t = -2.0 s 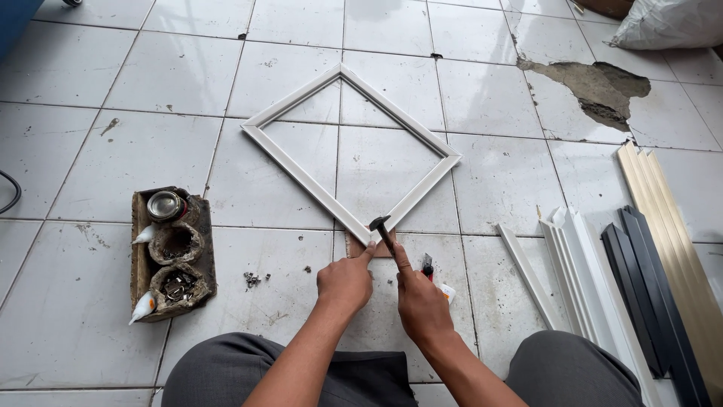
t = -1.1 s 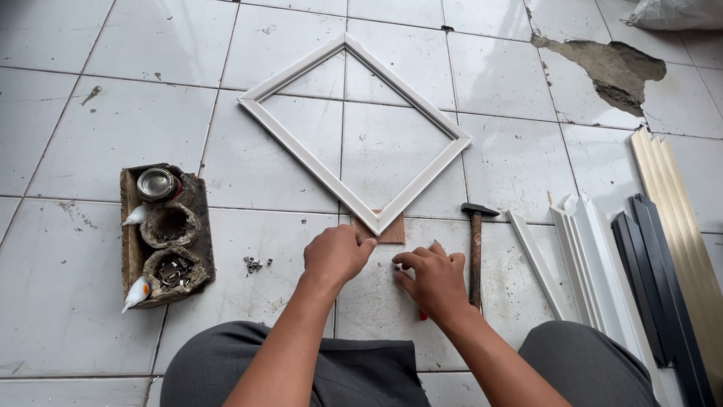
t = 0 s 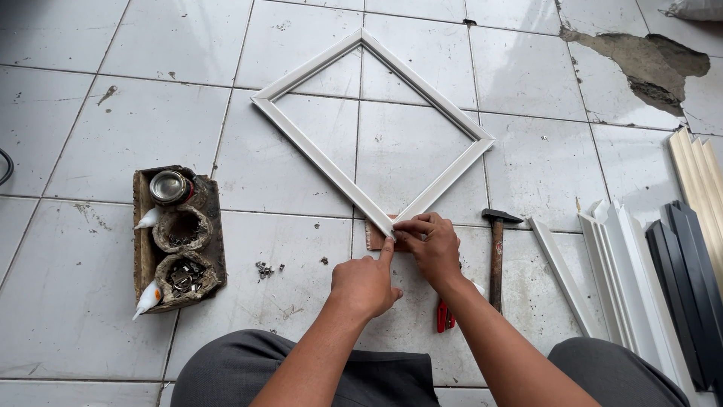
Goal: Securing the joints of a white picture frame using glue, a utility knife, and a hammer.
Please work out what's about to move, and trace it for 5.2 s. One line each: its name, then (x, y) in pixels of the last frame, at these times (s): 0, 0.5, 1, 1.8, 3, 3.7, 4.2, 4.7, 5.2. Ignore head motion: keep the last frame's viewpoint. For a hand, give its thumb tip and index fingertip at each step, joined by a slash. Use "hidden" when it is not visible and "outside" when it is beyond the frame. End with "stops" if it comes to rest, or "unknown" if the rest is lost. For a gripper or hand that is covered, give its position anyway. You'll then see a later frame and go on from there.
white picture frame: (372, 129) (373, 129) (371, 129) (372, 135) (372, 134) (374, 135) (379, 125) (433, 65) (463, 117)
wooden-handled hammer: (497, 260) (497, 260) (497, 260) (430, 262) (419, 261) (415, 267) (492, 266) (502, 266) (502, 266)
left hand: (398, 291)/(388, 242) (398, 290)/(386, 243) (401, 291)/(393, 242) (398, 281)/(396, 239) (377, 273)/(398, 239) (385, 274)/(398, 241) (434, 217)/(427, 193) (478, 140)/(452, 141) (365, 280)/(405, 317)
right hand: (399, 232)/(395, 227) (400, 231)/(397, 225) (416, 222)/(416, 214) (436, 291)/(433, 246) (419, 288)/(422, 245) (416, 291)/(416, 251) (494, 254)/(504, 251) (474, 244)/(467, 232) (546, 261)/(517, 257)

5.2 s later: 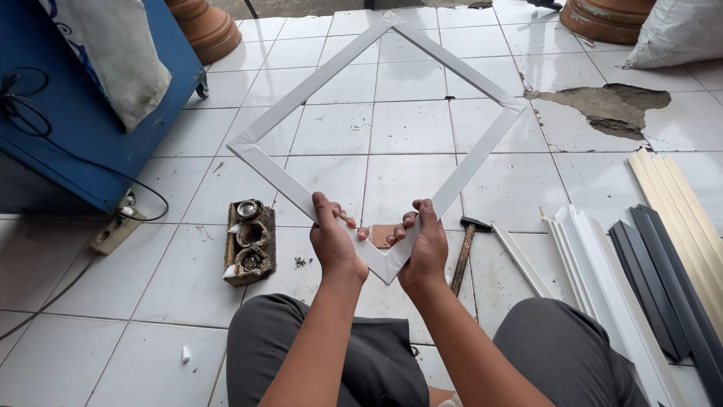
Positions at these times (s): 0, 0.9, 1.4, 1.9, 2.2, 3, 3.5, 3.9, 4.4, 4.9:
white picture frame: (382, 138) (375, 121) (368, 123) (365, 122) (365, 123) (457, 124) (455, 125) (447, 127) (440, 159) (449, 165)
left hand: (316, 193)/(336, 214) (313, 190)/(338, 212) (302, 190)/(330, 211) (305, 188)/(332, 208) (306, 188)/(333, 208) (418, 265)/(406, 252) (367, 218)/(370, 228) (342, 190)/(362, 207) (343, 207)/(362, 227) (341, 201)/(361, 223)
right hand: (426, 202)/(415, 204) (408, 215)/(405, 221) (392, 261)/(393, 233) (385, 253)/(393, 238) (405, 230)/(404, 229) (497, 202)/(470, 207) (493, 203)/(466, 208) (434, 215)/(423, 216) (453, 296)/(434, 285) (435, 289)/(432, 277)

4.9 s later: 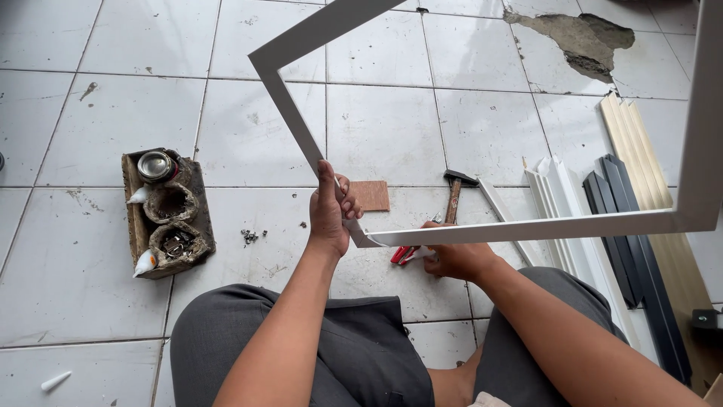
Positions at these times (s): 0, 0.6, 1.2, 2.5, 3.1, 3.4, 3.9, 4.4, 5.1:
white picture frame: (474, 113) (492, 151) (492, 160) (491, 161) (491, 160) (491, 160) (460, 88) (404, 108) (403, 111)
small white glue bottle: (423, 253) (407, 224) (403, 236) (400, 235) (399, 235) (417, 237) (419, 249) (421, 263) (421, 263)
left hand: (317, 161)/(343, 190) (335, 159)/(356, 194) (339, 160)/(359, 196) (339, 158)/(358, 196) (339, 158)/(357, 195) (337, 158)/(356, 194) (323, 152)/(349, 180) (332, 154)/(347, 181) (335, 163)/(346, 185)
right hand: (427, 260)/(422, 246) (411, 224)/(397, 217) (396, 243)/(389, 236) (391, 245)/(382, 232) (391, 243)/(382, 232) (407, 237)/(406, 231) (452, 182)/(434, 181) (451, 165)/(441, 185) (450, 164)/(437, 184)

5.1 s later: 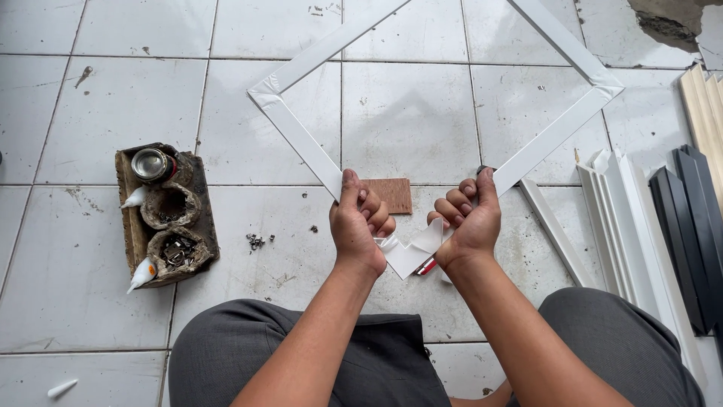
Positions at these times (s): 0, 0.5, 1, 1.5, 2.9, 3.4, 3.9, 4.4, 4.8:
white picture frame: (433, 104) (433, 106) (450, 105) (492, 113) (546, 105) (548, 104) (548, 102) (558, 100) (550, 101)
left hand: (347, 169)/(360, 196) (345, 170)/(359, 197) (353, 178)/(366, 208) (365, 242)/(394, 280) (396, 236)/(420, 279) (395, 234)/(421, 279) (397, 234)/(420, 276) (406, 229)/(428, 272) (400, 228)/(424, 272)
right hand: (488, 168)/(471, 193) (484, 168)/(468, 192) (504, 175)/(484, 201) (553, 205)/(529, 234) (583, 208)/(555, 239) (580, 208)/(554, 238) (583, 208)/(556, 237) (589, 211)/(564, 240) (583, 211)/(560, 238)

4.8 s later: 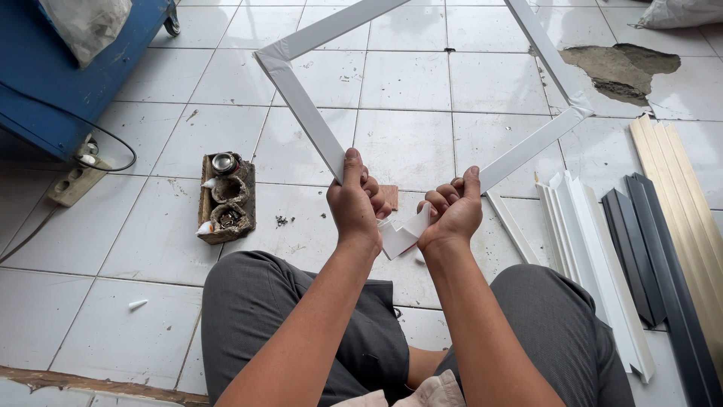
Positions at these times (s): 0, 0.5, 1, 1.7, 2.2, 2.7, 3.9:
white picture frame: (424, 93) (415, 98) (395, 77) (319, 119) (361, 103) (366, 105) (378, 114)
small plywood piece: (386, 198) (386, 198) (386, 198) (386, 198) (386, 198) (347, 233) (343, 235)
small plywood piece: hidden hidden hidden hidden hidden (355, 208) (363, 187)
left hand: (348, 150)/(362, 178) (333, 153)/(345, 181) (276, 144)/(318, 171) (253, 104)/(307, 114) (340, 131)/(347, 130) (342, 129)/(351, 129) (346, 158)/(348, 162)
right hand: (474, 168)/(459, 182) (458, 167)/(447, 185) (465, 158)/(461, 147) (406, 147)/(398, 142) (387, 196)/(403, 175) (362, 226)/(367, 196) (387, 175)/(391, 180)

